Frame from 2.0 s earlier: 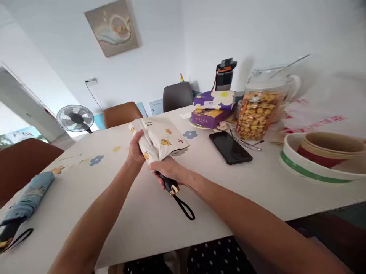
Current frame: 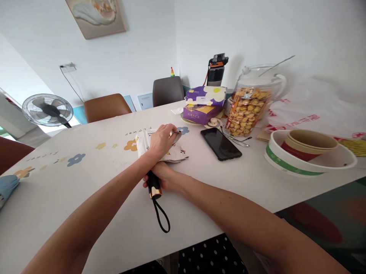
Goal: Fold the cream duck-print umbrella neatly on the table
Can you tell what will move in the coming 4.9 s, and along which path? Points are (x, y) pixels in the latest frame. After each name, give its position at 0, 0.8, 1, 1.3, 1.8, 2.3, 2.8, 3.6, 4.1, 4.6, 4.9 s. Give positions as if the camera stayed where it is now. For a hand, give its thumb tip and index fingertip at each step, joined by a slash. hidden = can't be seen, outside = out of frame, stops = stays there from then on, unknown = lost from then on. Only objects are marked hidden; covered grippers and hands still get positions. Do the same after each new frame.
left hand: (176, 133)/(177, 132) (126, 124)/(129, 122) (106, 142)/(110, 138) (107, 159)/(109, 156) (96, 167)/(97, 162) (107, 170)/(116, 165) (140, 153)/(144, 144) (132, 137)/(144, 137) (135, 138)/(147, 140) (167, 146)/(170, 140) (182, 157)/(190, 155)
right hand: (142, 168)/(143, 166) (139, 166)/(143, 166) (139, 164)/(143, 164) (143, 154)/(146, 161) (144, 151)/(144, 160) (146, 158)/(151, 161) (145, 162)/(149, 164) (136, 170)/(143, 178) (134, 169)/(137, 171) (145, 155)/(146, 160) (150, 159)/(159, 147)

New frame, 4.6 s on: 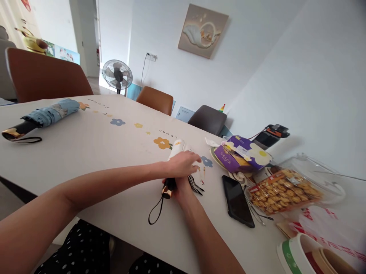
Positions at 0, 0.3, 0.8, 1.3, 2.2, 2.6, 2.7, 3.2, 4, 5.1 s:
left hand: (196, 166)/(201, 164) (200, 184)/(208, 188) (210, 173)/(212, 177) (183, 135)/(186, 134) (150, 139)/(154, 139) (149, 142)/(153, 145) (149, 145)/(153, 148) (170, 146)/(176, 144) (177, 138)/(180, 143) (198, 174)/(205, 177)
right hand: (173, 159)/(171, 163) (173, 164)/(188, 162) (171, 161)/(180, 162) (169, 162)/(169, 167) (180, 155)/(172, 165) (174, 160)/(176, 166) (174, 161)/(176, 166) (170, 162)/(173, 166) (164, 165)/(164, 175) (168, 165)/(168, 167)

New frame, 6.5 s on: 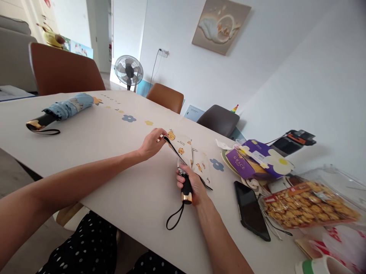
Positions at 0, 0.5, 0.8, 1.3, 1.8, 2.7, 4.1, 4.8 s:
left hand: (163, 138)/(167, 138) (160, 137)/(164, 137) (157, 136)/(163, 137) (169, 151)/(173, 153) unknown
right hand: (180, 163)/(180, 167) (193, 157)/(184, 165) (189, 158)/(186, 165) (183, 164)/(187, 168) (180, 162)/(181, 165) (185, 160)/(183, 165) (188, 159)/(182, 169) (179, 162)/(175, 170)

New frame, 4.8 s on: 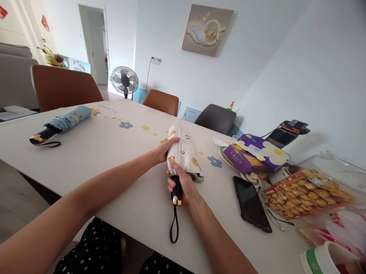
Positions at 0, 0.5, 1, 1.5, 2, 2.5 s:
left hand: (180, 140)/(181, 144) (208, 176)/(218, 181) (219, 162)/(223, 166) (166, 135)/(170, 135) (156, 137)/(158, 136) (153, 139)/(156, 140)
right hand: (173, 161)/(170, 169) (177, 161)/(175, 165) (177, 159)/(173, 162) (174, 161)/(174, 166) (184, 157)/(179, 164) (183, 157)/(182, 165)

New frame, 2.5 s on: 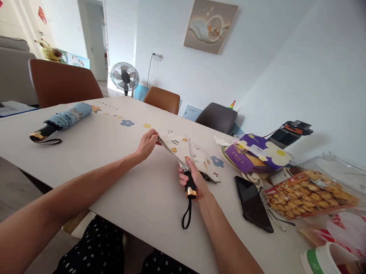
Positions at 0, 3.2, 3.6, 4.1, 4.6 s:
left hand: (155, 138)/(159, 139) (226, 167)/(228, 163) (221, 159)/(223, 163) (161, 140)/(165, 138) (155, 150)/(159, 154)
right hand: (186, 157)/(185, 165) (181, 162)/(179, 168) (177, 165)/(176, 168) (185, 158)/(179, 167) (186, 159)/(184, 166)

